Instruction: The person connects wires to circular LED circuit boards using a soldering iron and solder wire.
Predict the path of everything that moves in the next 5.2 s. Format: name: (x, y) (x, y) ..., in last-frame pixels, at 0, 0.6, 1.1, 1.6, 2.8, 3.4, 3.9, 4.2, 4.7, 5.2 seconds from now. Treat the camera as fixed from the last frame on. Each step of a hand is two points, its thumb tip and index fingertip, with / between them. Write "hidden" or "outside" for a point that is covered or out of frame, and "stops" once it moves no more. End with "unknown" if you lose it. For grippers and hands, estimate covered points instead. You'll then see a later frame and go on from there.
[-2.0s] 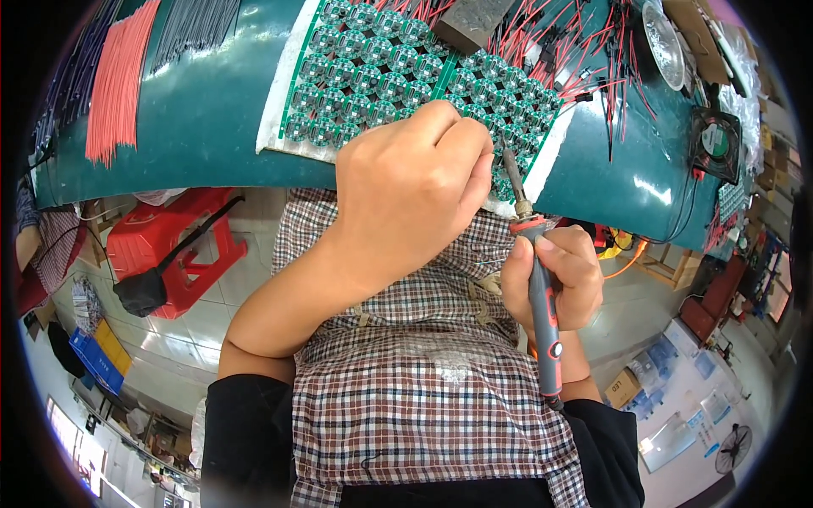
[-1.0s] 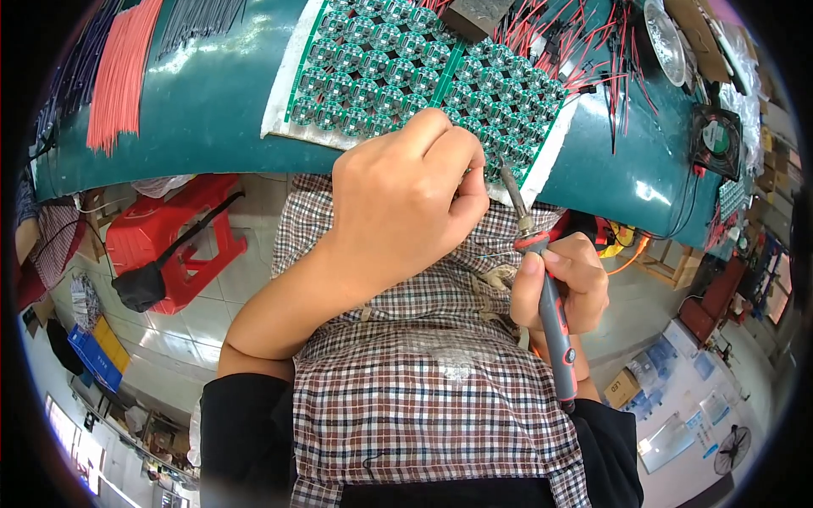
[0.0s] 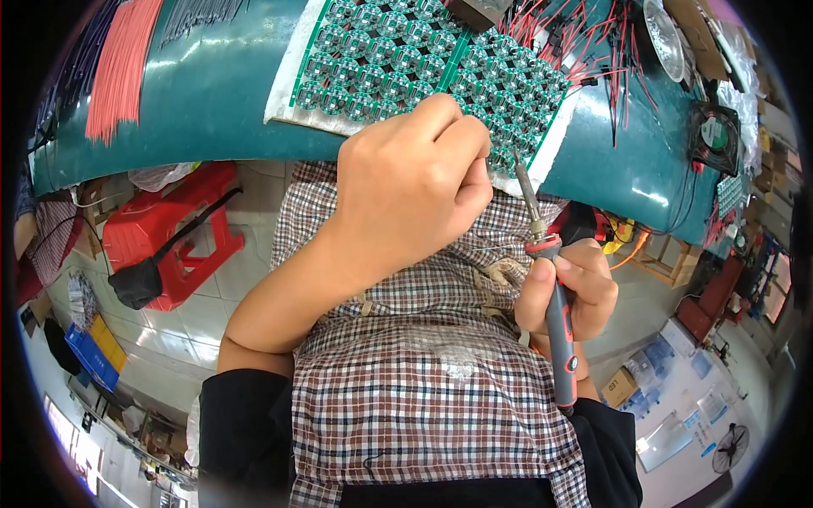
gray and red soldering iron: (556, 292) (545, 289) (537, 287) (524, 281) (547, 266) (533, 264) (572, 274) (568, 252) (559, 243) (554, 241)
thin solder wire: hidden (484, 168) (469, 162) (467, 159) hidden hidden hidden hidden hidden hidden
left hand: (466, 158)/(468, 157) (454, 169)/(456, 166) (438, 163)/(439, 163) (446, 169)/(439, 167) (460, 146)/(451, 148) (457, 143)/(460, 144) (449, 143)/(455, 142) (461, 121)/(465, 118) (472, 122)/(460, 125) (474, 123)/(462, 125)
right hand: (528, 257)/(562, 263) (522, 256)/(552, 263) (510, 253)/(546, 259) (491, 249)/(527, 257) (518, 233)/(550, 241) (498, 231)/(536, 236) (545, 237)/(585, 247) (541, 215)/(573, 226) (526, 208)/(560, 217) (514, 206)/(555, 209)

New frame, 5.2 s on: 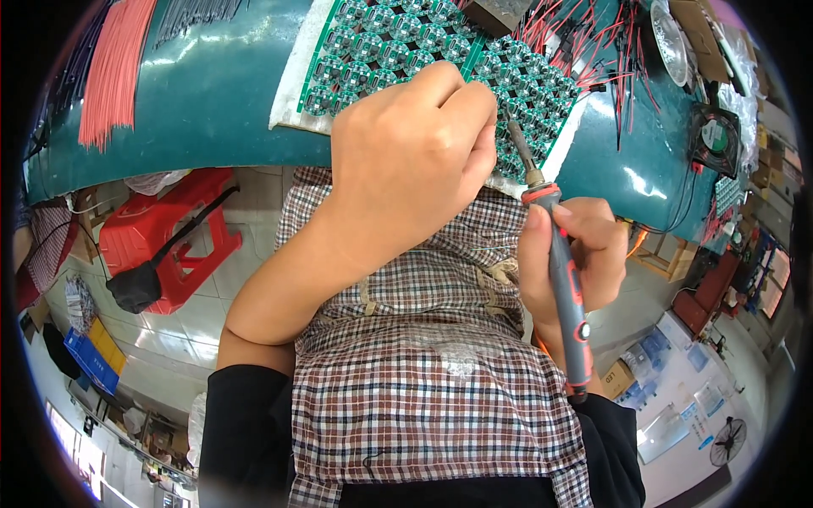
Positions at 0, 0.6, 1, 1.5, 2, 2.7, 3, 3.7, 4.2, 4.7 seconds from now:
gray and red soldering iron: (558, 245) (587, 239) (581, 230) (563, 235) (591, 242) (601, 219) (594, 215) (611, 232) (587, 248) (574, 241)
left hand: (479, 126)/(467, 129) (484, 108)/(475, 110) (485, 105)/(478, 105) (477, 106)/(484, 103) (488, 111)/(479, 113) (491, 86)/(494, 77) (491, 85)/(496, 80) (504, 90)/(498, 92) (483, 117)/(491, 112) (495, 118)/(488, 118)
right hand: (518, 210)/(560, 214) (558, 200)/(593, 213) (545, 190)/(582, 200) (524, 199)/(566, 204) (556, 203)/(593, 210) (566, 176)/(602, 188) (554, 171)/(593, 183) (578, 187)/(615, 205) (558, 211)/(594, 219) (538, 202)/(577, 210)

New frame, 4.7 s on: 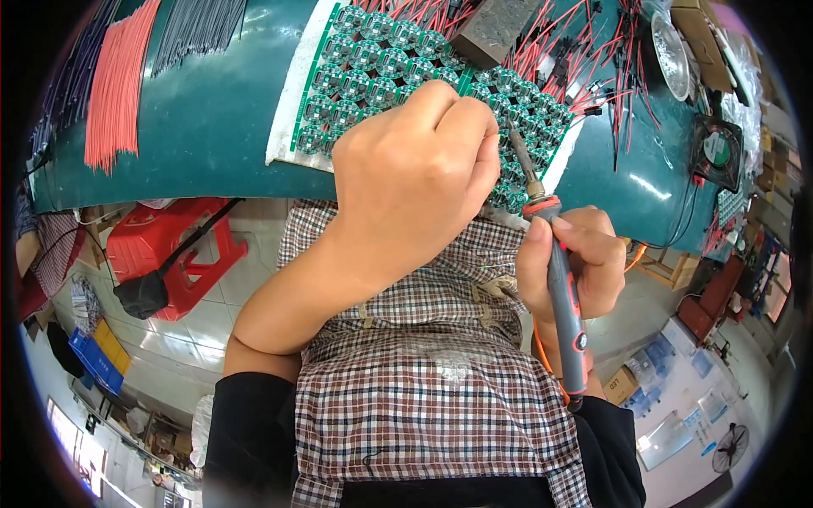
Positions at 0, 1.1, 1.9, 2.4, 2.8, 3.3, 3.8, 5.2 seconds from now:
gray and red soldering iron: (556, 258) (570, 235) (576, 259) (557, 252) (542, 249) (566, 270) (548, 276) (554, 275)
left hand: (479, 137)/(471, 138) (467, 106)/(467, 102) (447, 121)/(451, 118) (448, 127)/(453, 125) (456, 129)/(458, 126) (438, 146)/(444, 142) (441, 155)/(447, 152) (433, 166)/(437, 163)
right hand: (522, 219)/(559, 227) (530, 189)/(572, 203) (545, 215)/(585, 231) (527, 210)/(560, 225) (509, 210)/(545, 219) (534, 229)/(575, 244) (518, 238)/(553, 249) (520, 235)/(557, 246)

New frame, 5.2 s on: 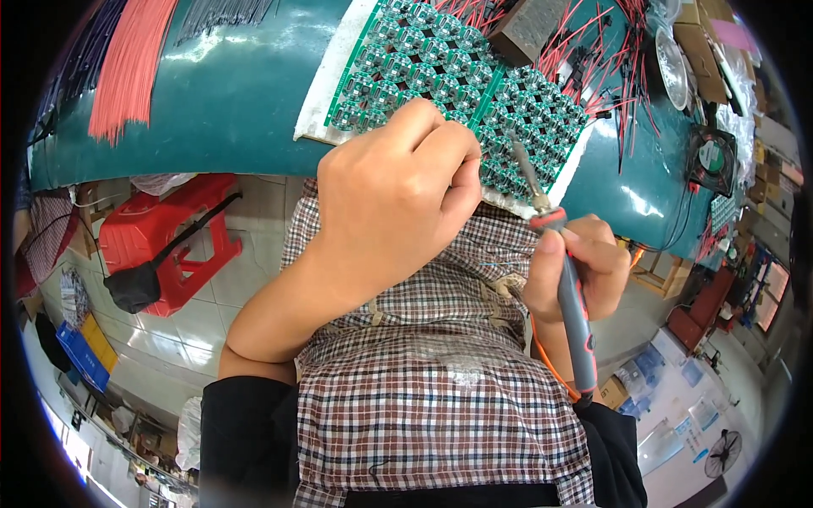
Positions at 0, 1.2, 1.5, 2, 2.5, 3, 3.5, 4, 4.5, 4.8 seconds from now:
gray and red soldering iron: (565, 267) (569, 258) (575, 285) (548, 280) (528, 279) (542, 307) (532, 299) (521, 294) (537, 309) (526, 295)
thin solder wire: hidden hidden hidden hidden hidden (479, 177) (478, 175) (474, 173) (469, 171) (466, 164)
left hand: (452, 160)/(457, 157) (475, 148)/(469, 147) (453, 163)/(461, 161) (458, 169)/(451, 172) (460, 161)/(463, 163) (449, 180)/(449, 179) (454, 180)/(448, 180) (458, 176)/(458, 175) (441, 180)/(435, 180) (442, 171)/(435, 175)
right hand: (533, 229)/(568, 239) (541, 222)/(573, 236) (559, 250)/(586, 263) (517, 246)/(554, 254) (498, 242)/(532, 250) (515, 270)/(548, 281) (505, 262)/(536, 273) (493, 256)/(526, 267) (507, 272)/(540, 282) (497, 256)/(533, 266)

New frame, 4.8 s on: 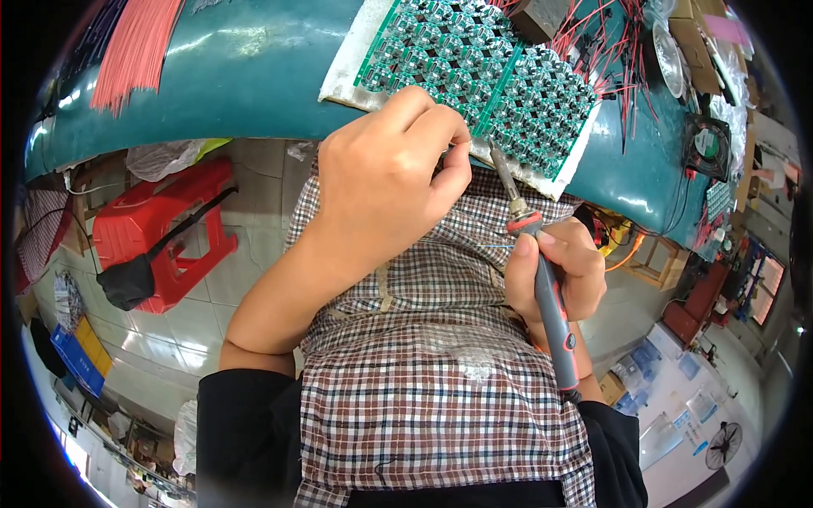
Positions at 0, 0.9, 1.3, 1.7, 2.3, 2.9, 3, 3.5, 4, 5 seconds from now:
gray and red soldering iron: (542, 272) (537, 265) (531, 264) (556, 275) (556, 264) (547, 253) (543, 252) (538, 252) (573, 260) (557, 236)
thin solder wire: (479, 142) (488, 140) (482, 145) (484, 141) (492, 131) hidden hidden hidden hidden hidden
left hand: (454, 150)/(448, 152) (467, 147)/(468, 142) (462, 154)/(456, 153) (457, 147)/(452, 145) (467, 135)/(456, 137) (474, 128)/(463, 130) (475, 131)/(462, 132) (479, 134)/(467, 134) (468, 131)/(459, 131) (482, 111)/(481, 108)
right hand: (511, 234)/(549, 242) (501, 229)/(540, 237) (496, 229)/(534, 236) (522, 236)/(559, 246) (525, 227)/(560, 236) (513, 215)/(549, 222) (509, 215)/(546, 222) (503, 213)/(539, 220) (537, 222)/(579, 232) (520, 196)/(557, 203)

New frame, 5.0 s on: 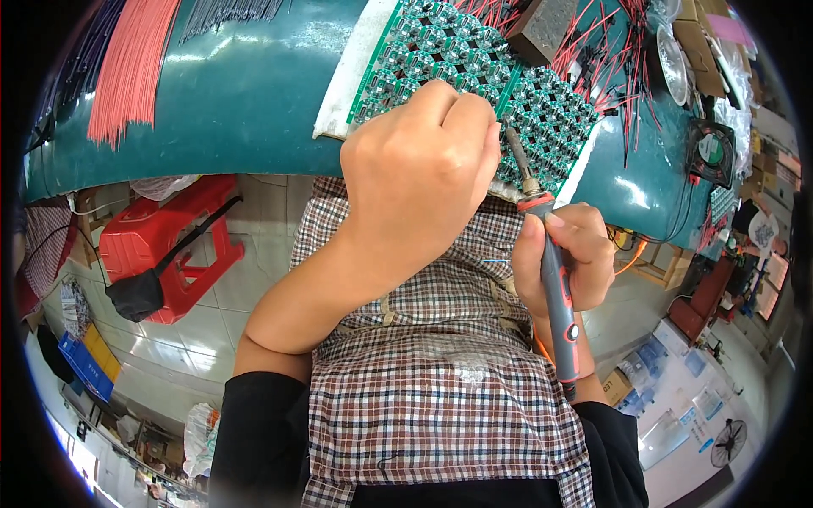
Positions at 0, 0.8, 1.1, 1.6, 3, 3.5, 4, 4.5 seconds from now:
gray and red soldering iron: (551, 254) (541, 245) (589, 248) (577, 234) (571, 265) (562, 262) (593, 216) (592, 214)
left hand: (477, 128)/(476, 127) (474, 134)/(472, 132) (475, 122)/(466, 123) (480, 108)/(476, 109) (474, 139)/(469, 140) (469, 133)/(472, 130) (487, 92)/(489, 89) (484, 96)/(488, 91)
right hand: (515, 214)/(552, 222) (506, 204)/(538, 208) (552, 204)/(591, 216) (539, 189)/(576, 201) (541, 229)/(579, 237) (530, 225)/(572, 233) (555, 173)/(593, 185) (553, 173)/(588, 183)

